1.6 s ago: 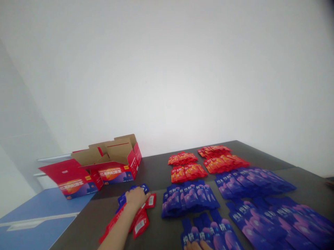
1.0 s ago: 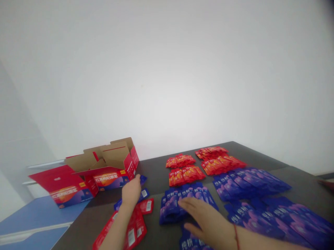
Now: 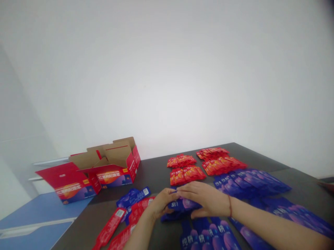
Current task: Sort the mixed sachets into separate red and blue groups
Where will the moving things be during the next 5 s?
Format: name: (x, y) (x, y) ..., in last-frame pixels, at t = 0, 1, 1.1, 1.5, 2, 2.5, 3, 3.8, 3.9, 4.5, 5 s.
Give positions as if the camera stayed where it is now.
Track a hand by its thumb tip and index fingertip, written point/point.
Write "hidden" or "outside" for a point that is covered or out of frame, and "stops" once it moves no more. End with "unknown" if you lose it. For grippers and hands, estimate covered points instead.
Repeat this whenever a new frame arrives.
blue sachet: (182, 202) (186, 245) (186, 245) (186, 245) (186, 245) (186, 245) (186, 245) (186, 245) (186, 245) (186, 245) hidden
blue sachet: (140, 195) (143, 193) (144, 192) (153, 177) (185, 193) (185, 198) (184, 202) outside outside outside outside
left hand: (182, 194)/(181, 202) (142, 197)/(142, 195) (140, 196)/(142, 195) (149, 181)/(150, 179) (182, 191)/(182, 196) (184, 211)/(181, 213) (177, 199)/(173, 205) outside/(151, 240) outside/(162, 239) outside/(165, 247) outside/(163, 248)
right hand: (193, 209)/(178, 193) outside/(206, 244) outside/(207, 249) outside (200, 202)/(195, 190) (190, 186)/(187, 184) (188, 199)/(184, 192) outside outside/(160, 249) outside/(164, 249) outside/(163, 244)

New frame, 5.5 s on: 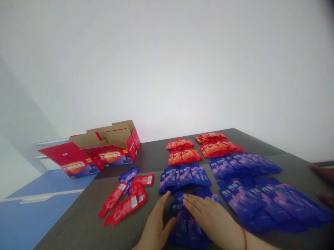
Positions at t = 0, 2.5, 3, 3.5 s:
blue sachet: (178, 217) (176, 208) hidden hidden
blue sachet: (128, 185) (168, 173) (194, 203) (192, 205)
left hand: (170, 219)/(170, 196) (166, 167)/(167, 167) (196, 211)/(199, 211) (196, 224)/(197, 215)
right hand: (194, 214)/(181, 204) (194, 201)/(188, 180) (192, 182)/(192, 183) (193, 181)/(193, 192)

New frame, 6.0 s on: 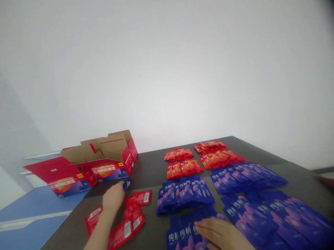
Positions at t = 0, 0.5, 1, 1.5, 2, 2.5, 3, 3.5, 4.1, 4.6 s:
blue sachet: (126, 184) (196, 223) (196, 219) (201, 222) (211, 247) (201, 237) (198, 237) (191, 233) stops
red sachet: (139, 199) (139, 199) (139, 199) (139, 199) (139, 199) (139, 199) (139, 199) (138, 199) (160, 187) (187, 207)
left hand: (123, 186)/(126, 185) (195, 219)/(193, 215) (195, 222)/(188, 236) (193, 220)/(184, 230) outside unknown
right hand: (208, 242)/(194, 228) (197, 209)/(197, 214) (203, 214)/(199, 217) (205, 213)/(200, 217) outside/(213, 244) outside/(206, 230) outside/(203, 232) (203, 242)/(193, 218) (185, 199)/(181, 183) (189, 196)/(188, 201)

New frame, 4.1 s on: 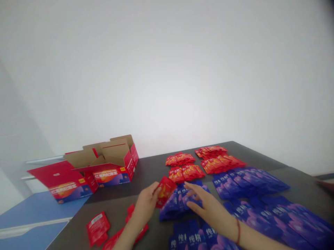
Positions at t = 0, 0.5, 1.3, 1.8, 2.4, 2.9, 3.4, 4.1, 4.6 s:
red sachet: (164, 191) (191, 209) (193, 223) (197, 223) (196, 210) (181, 185) (185, 170) (186, 174) hidden
red sachet: (137, 224) (137, 224) (137, 224) (137, 224) (137, 224) (137, 224) (137, 224) (139, 219) (135, 204)
left hand: (160, 188)/(161, 194) (190, 219)/(187, 226) (185, 207)/(184, 228) (198, 232)/(199, 219) (193, 227)/(197, 227) (177, 195)/(177, 209) (162, 185)/(164, 200) (131, 248)/(133, 226) (132, 217)/(133, 220)
right hand: (189, 204)/(184, 188) (192, 200)/(192, 206) (212, 244)/(196, 212) (204, 231)/(193, 224) (200, 201)/(199, 209) (183, 179)/(183, 186) (185, 165)/(180, 163) (182, 175)/(184, 177) (183, 187)/(179, 183)

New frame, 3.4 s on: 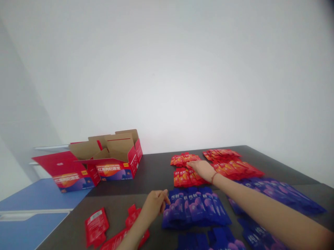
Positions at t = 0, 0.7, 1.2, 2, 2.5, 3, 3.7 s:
red sachet: (135, 219) (140, 223) (137, 206) (197, 215) (215, 247) (218, 217) (233, 247)
left hand: (168, 188)/(169, 205) outside/(133, 228) (132, 219)/(133, 221) (195, 217)/(191, 208) (202, 233)/outside (201, 225)/(198, 200) (211, 233)/(207, 237)
right hand: (193, 167)/(187, 165) (189, 178)/(190, 180) (191, 193)/(185, 187) (185, 189)/(183, 190) (200, 214)/(197, 212) (204, 196)/(198, 195) (213, 214)/(209, 219)

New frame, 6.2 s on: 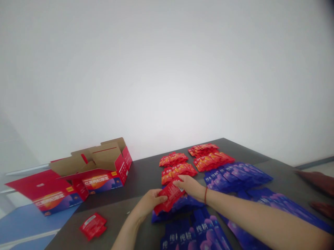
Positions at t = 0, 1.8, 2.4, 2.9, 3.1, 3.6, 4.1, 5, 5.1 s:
red sachet: (169, 197) (177, 173) (175, 174) hidden hidden hidden hidden hidden hidden
red sachet: (94, 226) hidden (112, 200) (111, 225) (109, 232) (115, 230) (127, 224) (174, 170) (174, 171)
right hand: (173, 184)/(174, 187) (172, 178)/(174, 174) (173, 179)/(173, 172) (126, 223)/(118, 218) (116, 228)/(110, 228) (122, 228)/(128, 221) (141, 206)/(140, 205) unknown

